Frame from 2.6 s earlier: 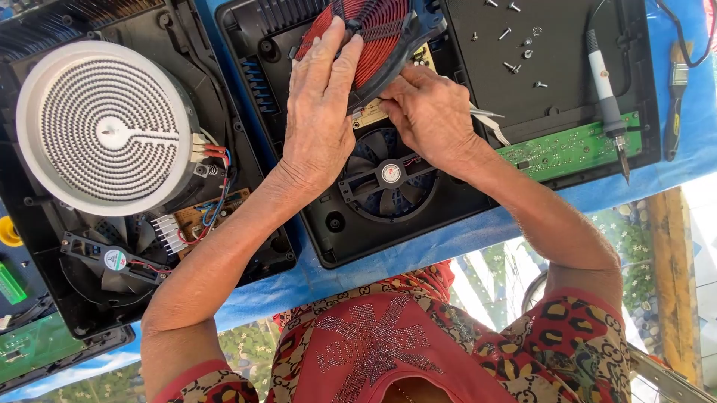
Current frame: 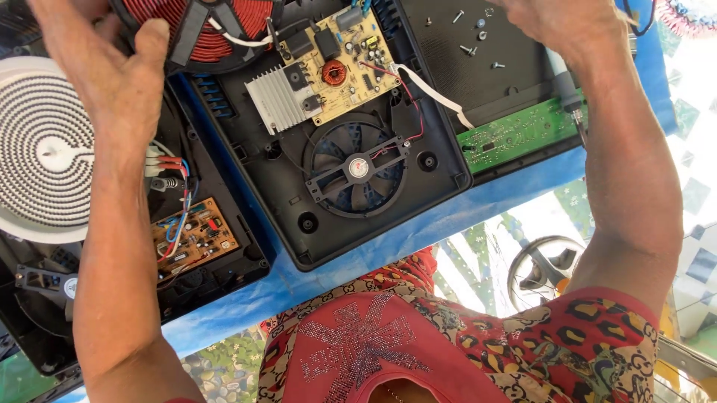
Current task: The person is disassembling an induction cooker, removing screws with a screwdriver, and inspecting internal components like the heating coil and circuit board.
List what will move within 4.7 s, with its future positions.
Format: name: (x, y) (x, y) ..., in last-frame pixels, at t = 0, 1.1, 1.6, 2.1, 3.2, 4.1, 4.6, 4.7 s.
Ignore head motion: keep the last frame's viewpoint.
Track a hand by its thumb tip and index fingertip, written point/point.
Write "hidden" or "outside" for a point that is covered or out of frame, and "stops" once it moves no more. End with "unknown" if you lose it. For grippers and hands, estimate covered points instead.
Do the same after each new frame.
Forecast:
screwdriver with brass cap: hidden (567, 19) (586, 49) (584, 51) (559, 51) (586, 78) (492, 37) (441, 64)
short silver screw: (481, 23) (481, 23) hidden hidden hidden (496, 46) (439, 50) (377, 84)
left hand: (154, 28)/outside (274, 149)/(283, 136) (272, 153)/(284, 136) (278, 149)/(283, 137) (279, 151)/(284, 139) (278, 154)/(285, 142) (286, 149)/(285, 126) (302, 146)/(296, 113)
right hand: outside (477, 3)/(485, 1) (487, 28)/(496, 25) (498, 27)/(498, 28) (470, 37)/(463, 39) (504, 47)/(503, 42) (457, 45)/(454, 46) (397, 79)/(397, 76)

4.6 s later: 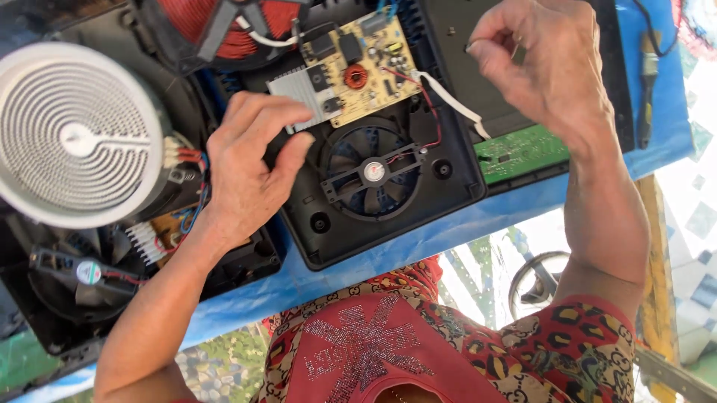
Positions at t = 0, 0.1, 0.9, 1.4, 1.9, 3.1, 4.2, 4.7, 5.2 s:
screwdriver with brass cap: (519, 39) (469, 62) (361, 66) (370, 21) (446, 20) (367, 45) (396, 19) (399, 21) (400, 24)
short silver screw: (468, 48) (414, 74) (298, 66) (305, 34) hidden (324, 54) hidden hidden hidden
left hand: (307, 138)/(310, 115) (326, 134)/(324, 101) (280, 87)/(286, 73) (287, 52)/(294, 48) (302, 49)/(303, 41) (323, 69)/(315, 46) (278, 94)/(273, 71) (282, 91)/(275, 75) (282, 92)/(280, 78)
right hand: (482, 46)/(480, 46) (423, 75)/(424, 71) (309, 63)/(300, 56) (312, 42)/(304, 26) (316, 36)/(314, 30) (339, 55)/(338, 55) (327, 58)/(323, 53) (333, 60)/(329, 58) (321, 51)/(331, 56)

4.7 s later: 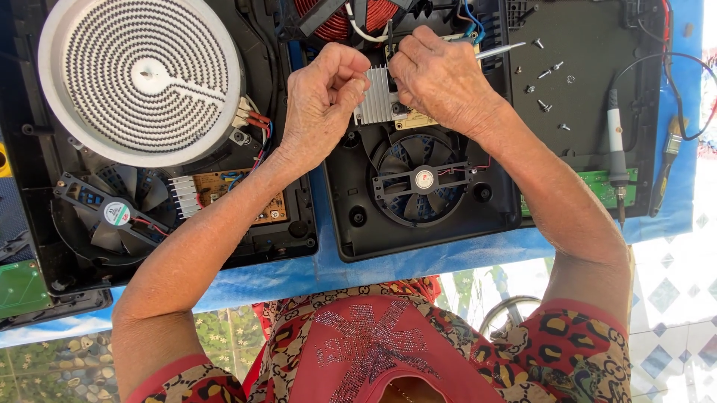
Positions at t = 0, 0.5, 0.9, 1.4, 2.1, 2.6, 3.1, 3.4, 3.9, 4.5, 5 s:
screwdriver with brass cap: (482, 54) (484, 57) (489, 33) (443, 45) (448, 57) (445, 59) (443, 59) (434, 59) (429, 56) (421, 42) (414, 30)
left hand: (363, 87)/(365, 70) (362, 88)/(368, 74) (370, 87)/(385, 77) (420, 76)/(425, 66) (370, 75)/(388, 71) (382, 73)/(386, 68) (380, 72)/(387, 67) (379, 73)/(386, 68) (375, 72)/(387, 67) (370, 76)/(387, 68) (368, 73)/(390, 68)
right hand: (408, 72)/(407, 69) (402, 61)/(410, 67) (450, 47)/(453, 9) (433, 54)/(433, 27) (431, 61)/(449, 39) (426, 65)/(444, 43) (423, 60)/(442, 41) (428, 60)/(434, 44) (430, 56)/(429, 18) (387, 30)/(415, 29) (411, 37)/(410, 10)

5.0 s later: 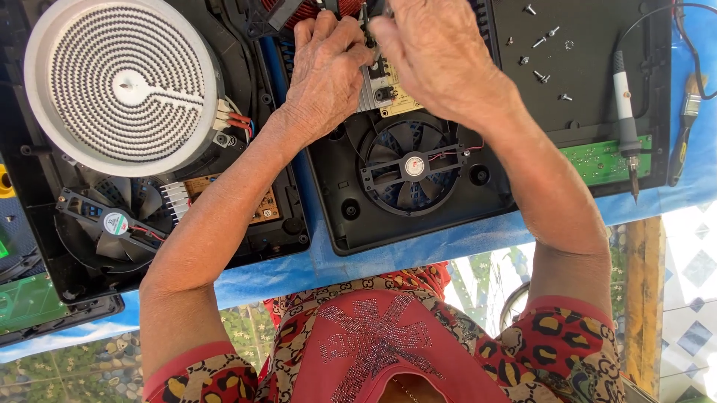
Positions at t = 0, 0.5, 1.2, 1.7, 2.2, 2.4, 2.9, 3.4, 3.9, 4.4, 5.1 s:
screwdriver with brass cap: (383, 13) (383, 35) hidden hidden (375, 25) (383, 24) (374, 36) (379, 51) (378, 59) (500, 67) (614, 76)
left hand: (348, 63)/(370, 56) (362, 65)/(369, 58) (342, 68)/(367, 57) (344, 72)/(372, 53) (350, 73)/(375, 51) (350, 71)/(376, 58) (355, 72)/(378, 61) (374, 75)/(376, 66) (385, 79)/(372, 57) (377, 73)/(382, 65) (380, 75)/(387, 65)
right hand: (381, 22)/outside (391, 22)/(367, 3) (340, 28)/(354, 33) (369, 33)/(344, 5) (379, 40)/(374, 34) (369, 29)/(389, 34) (366, 44)/(354, 29) (345, 58)/(352, 39) (335, 64)/(366, 52) (657, 47)/(654, 73) (558, 66)/(552, 63)

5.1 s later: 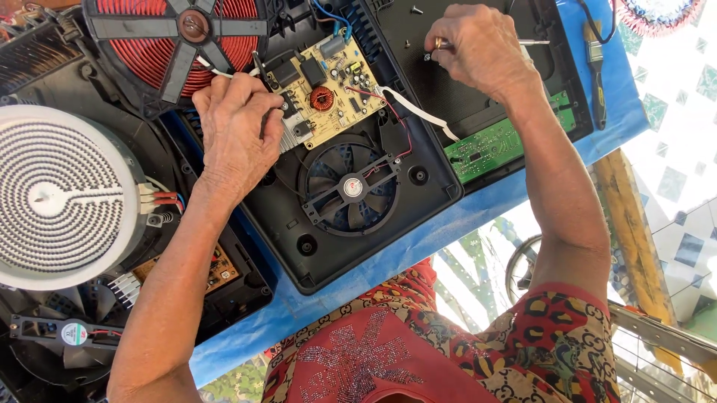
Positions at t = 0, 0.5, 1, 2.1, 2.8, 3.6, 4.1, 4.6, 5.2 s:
screwdriver with brass cap: (493, 43) (485, 47) (385, 83) (335, 81) (290, 88) (298, 111) (296, 117) (298, 108) (274, 113)
short silver screw: (427, 57) (425, 61) (344, 102) hidden (284, 130) (284, 130) (284, 133) (287, 132) (292, 130)
left hand: (276, 113)/(278, 102) (275, 108)/(277, 102) (258, 109)/(267, 99) (260, 103)/(263, 93) (257, 104)/(263, 94) (268, 139)/(277, 122) (261, 138)/(278, 131) (261, 134)/(278, 131) (284, 137)/(278, 134)
right hand: (444, 48)/(436, 47) (435, 53)/(435, 50) (362, 100)/(356, 100) (300, 119)/(304, 114) (285, 111)/(283, 96) (287, 124)/(289, 105) (288, 131)/(288, 111) (283, 116)/(289, 103) (271, 123)/(250, 104)

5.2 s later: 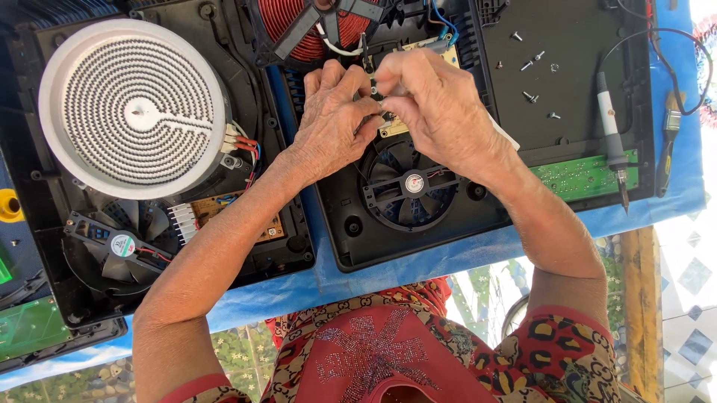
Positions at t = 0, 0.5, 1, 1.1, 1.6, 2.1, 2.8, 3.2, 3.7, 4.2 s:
screwdriver with brass cap: (398, 92) (402, 89) (391, 90) (390, 93) (393, 84) (385, 83) (369, 92) (371, 113) (373, 85) (383, 81)
left hand: (376, 120)/(371, 115) (396, 113)/(384, 117) (398, 107)/(382, 108) (395, 108)/(384, 106) (395, 98)/(391, 91) (388, 105)/(383, 98) (372, 116)/(377, 91) (389, 127)/(375, 120) (384, 113)/(390, 93) (382, 112)/(384, 101)
right hand: (388, 100)/(384, 77) (400, 99)/(381, 52) (408, 96)/(379, 64) (401, 93)/(384, 79) (389, 96)/(382, 56) (371, 85)/(379, 78) (355, 99)/(365, 85) (367, 112)/(357, 105) (368, 95)/(354, 79) (367, 88)/(385, 77)

